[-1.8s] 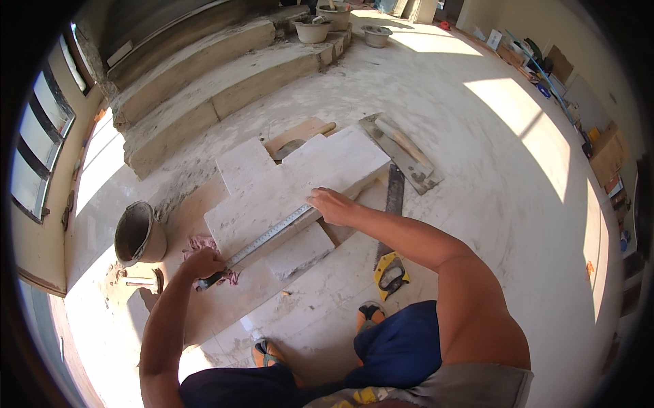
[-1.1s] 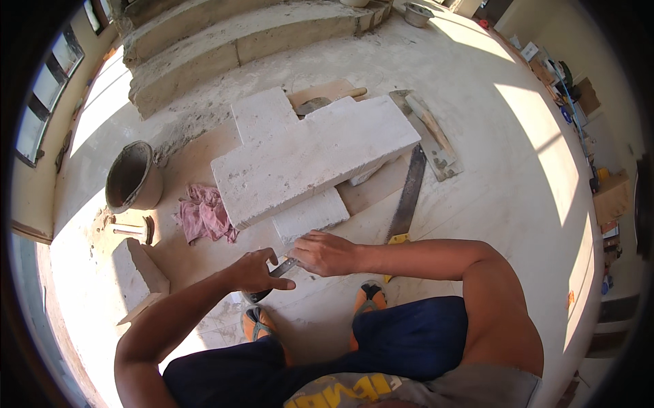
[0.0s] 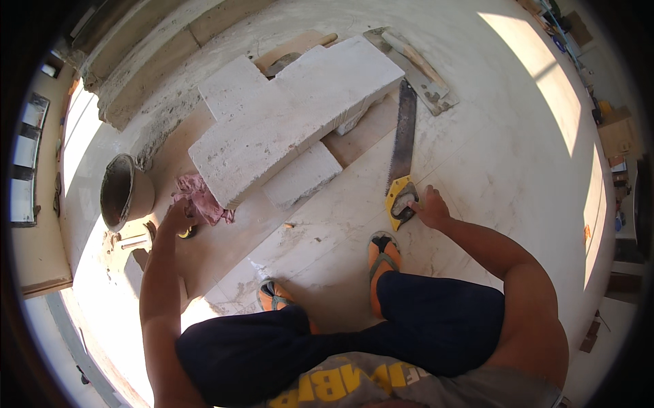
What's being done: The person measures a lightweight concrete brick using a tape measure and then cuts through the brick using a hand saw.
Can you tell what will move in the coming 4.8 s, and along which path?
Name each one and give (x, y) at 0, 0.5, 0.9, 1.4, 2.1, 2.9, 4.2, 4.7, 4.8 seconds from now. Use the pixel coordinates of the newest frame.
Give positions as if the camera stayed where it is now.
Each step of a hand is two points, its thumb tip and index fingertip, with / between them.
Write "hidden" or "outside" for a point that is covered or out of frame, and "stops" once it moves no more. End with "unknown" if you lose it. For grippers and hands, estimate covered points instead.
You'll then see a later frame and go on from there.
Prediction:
black and yellow tape measure: (187, 231) (185, 227) (183, 224) (180, 218) stops
hand saw with yellow handle: (402, 163) (396, 166) (395, 190) (439, 87) (304, 5) (318, 29) (327, 63) (325, 69) (310, 68)
left hand: (192, 220)/(186, 203) (202, 135)/(193, 128) (259, 84)/(252, 89) (266, 88)/(259, 95) (273, 83)/(257, 107) (269, 84)/(256, 105) (264, 84)/(255, 102) (263, 85)/(257, 100) (265, 84)/(260, 98)
right hand: (404, 205)/(420, 197) (405, 203)/(408, 205) (442, 226)/(434, 227) (486, 166)/(493, 162) (373, 153)/(368, 129) (371, 172)/(367, 149) (391, 195)/(386, 174) (379, 186)/(375, 165) (361, 169)/(358, 152)

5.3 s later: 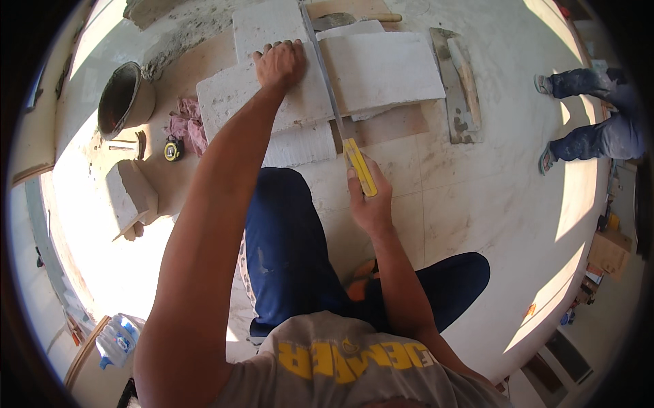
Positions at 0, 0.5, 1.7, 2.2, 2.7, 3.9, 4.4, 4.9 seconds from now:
hand saw with yellow handle: (336, 112) (345, 147) (345, 162) (348, 170) (349, 168) (338, 123) (340, 141) (345, 159)
right hand: (350, 176)/(356, 155) (359, 204)/(363, 183) (360, 225)/(364, 206) (367, 231)/(369, 222) (366, 227)/(370, 210) (352, 191)/(357, 178) (355, 210)/(361, 194) (362, 226)/(366, 217)

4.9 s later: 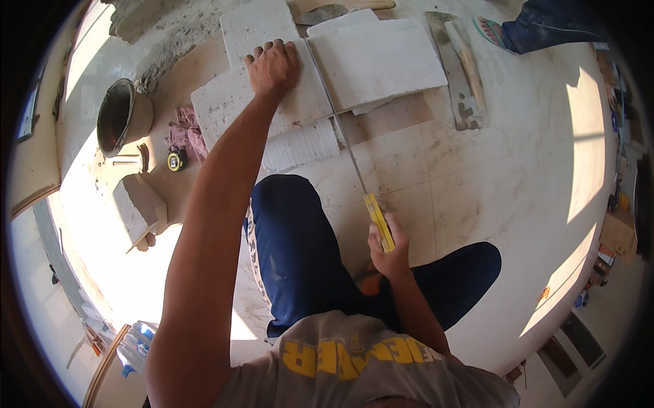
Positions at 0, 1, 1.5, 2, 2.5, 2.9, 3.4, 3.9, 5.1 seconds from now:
hand saw with yellow handle: (352, 155) (358, 170) (359, 172) (355, 169) (356, 160) (359, 177) (361, 177) (356, 174) (341, 115)
right hand: (372, 223)/(376, 214) (379, 232)/(382, 219) (378, 235)/(382, 220) (376, 228)/(380, 217) (375, 221)/(381, 213) (377, 235)/(381, 226) (379, 236)/(383, 227) (376, 234)/(380, 220) (356, 169)/(361, 163)

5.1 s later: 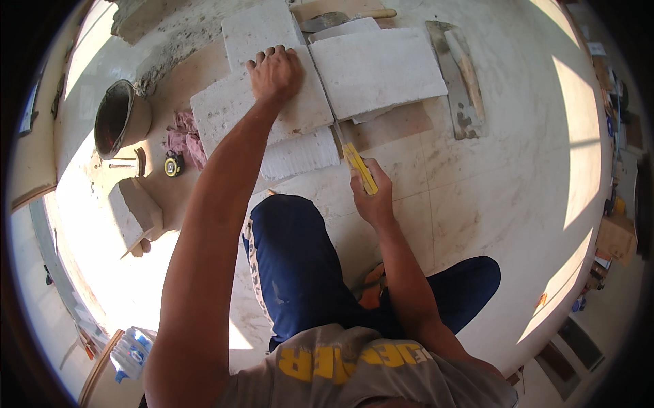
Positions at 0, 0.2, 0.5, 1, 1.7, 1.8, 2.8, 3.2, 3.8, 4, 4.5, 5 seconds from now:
hand saw with yellow handle: (336, 124) (349, 173) (337, 125) (336, 127) (351, 175) (341, 138) (373, 191) (431, 76) (407, 69) (398, 61) stops
white lightweight concrete brick: (312, 89) (312, 89) (312, 89) (312, 89) (312, 89) (312, 89) (312, 89) (312, 89) (312, 89) (312, 89) (245, 133) (236, 136)
left hand: (290, 53)/(282, 55) (283, 55)/(275, 58) (290, 58)/(281, 61) (287, 57)/(282, 62) (286, 55)/(281, 58) (288, 54)/(282, 58) (286, 55)/(280, 59) (282, 54)/(275, 59) (264, 52)/(251, 45) (206, 81)/(202, 85) (205, 139)/(209, 127) (261, 175)/(214, 168)
right hand: (352, 179)/(356, 172) (367, 226)/(370, 218) (350, 176)/(354, 170) (350, 182)/(354, 173) (365, 218)/(369, 206) (358, 194)/(362, 184) (394, 267)/(397, 251) (430, 146)/(447, 118) (398, 140)/(389, 110) (366, 158)/(360, 130) (283, 121)/(309, 90) (221, 105)/(279, 47)

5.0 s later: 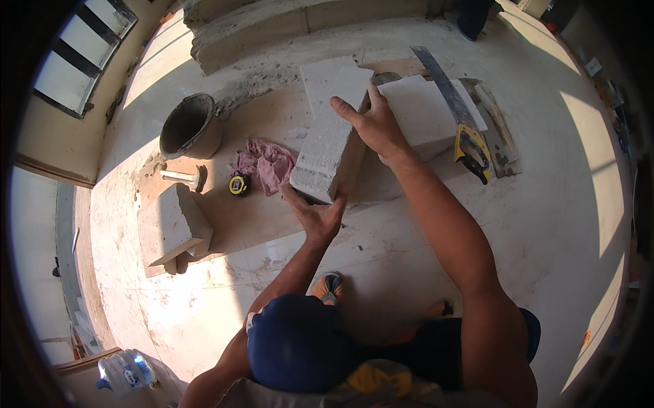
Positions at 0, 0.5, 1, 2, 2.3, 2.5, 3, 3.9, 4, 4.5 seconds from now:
black and yellow tape measure: (239, 184) (239, 184) (236, 185) (309, 233) (282, 234) (259, 225) (238, 200) (258, 221) (263, 217) (267, 199)
white lightweight concrete brick: (333, 138) (374, 138) (364, 139) (363, 138) (356, 139) (344, 135) (335, 122) stops
left hand: (342, 188)/(296, 175) (385, 207)/(362, 179) (261, 178)/(246, 175) (313, 220)/(319, 214) (276, 219)/(286, 214) (249, 211)/(260, 197) (206, 188)/(264, 171) (280, 194)/(272, 223) (284, 193)/(280, 219) (291, 176)/(287, 194)
right hand: (327, 107)/(364, 82) (366, 132)/(356, 78) (348, 116)/(380, 81) (384, 125)/(347, 120) (380, 123)/(342, 113) (371, 123)/(331, 106) (267, 179)/(270, 158) (362, 72)/(361, 69) (364, 76)/(361, 71) (348, 96)/(345, 84)

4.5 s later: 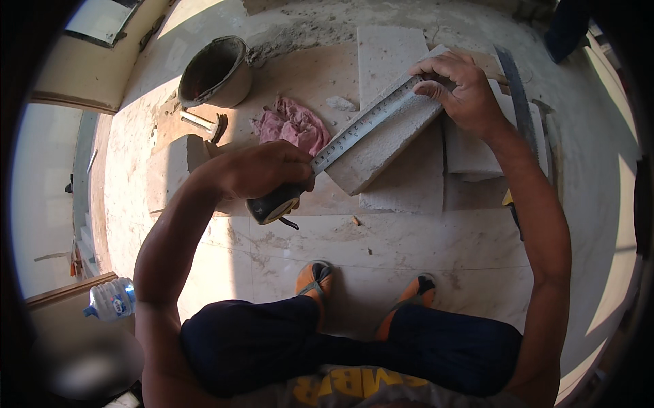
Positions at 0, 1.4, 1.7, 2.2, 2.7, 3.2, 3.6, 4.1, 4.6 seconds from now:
black and yellow tape measure: (275, 203) (268, 206) (274, 205) (274, 204) (277, 208) (278, 210) (276, 214) (256, 250) (254, 184)
left hand: (314, 173)/(305, 189) (312, 180)/(317, 191) (309, 180)/(318, 188) (312, 181)/(301, 198) (312, 185)/(313, 196) (312, 182)/(316, 190) (313, 183)/(316, 192) (298, 242)/(301, 154) (284, 163)/(265, 132)
right hand: (415, 89)/(415, 72) (417, 98)/(390, 82) (414, 95)/(393, 84) (411, 95)/(395, 85) (407, 93)/(394, 84) (397, 90)/(388, 81) (404, 89)/(399, 83) (306, 223)/(297, 209) (503, 152)/(517, 151)

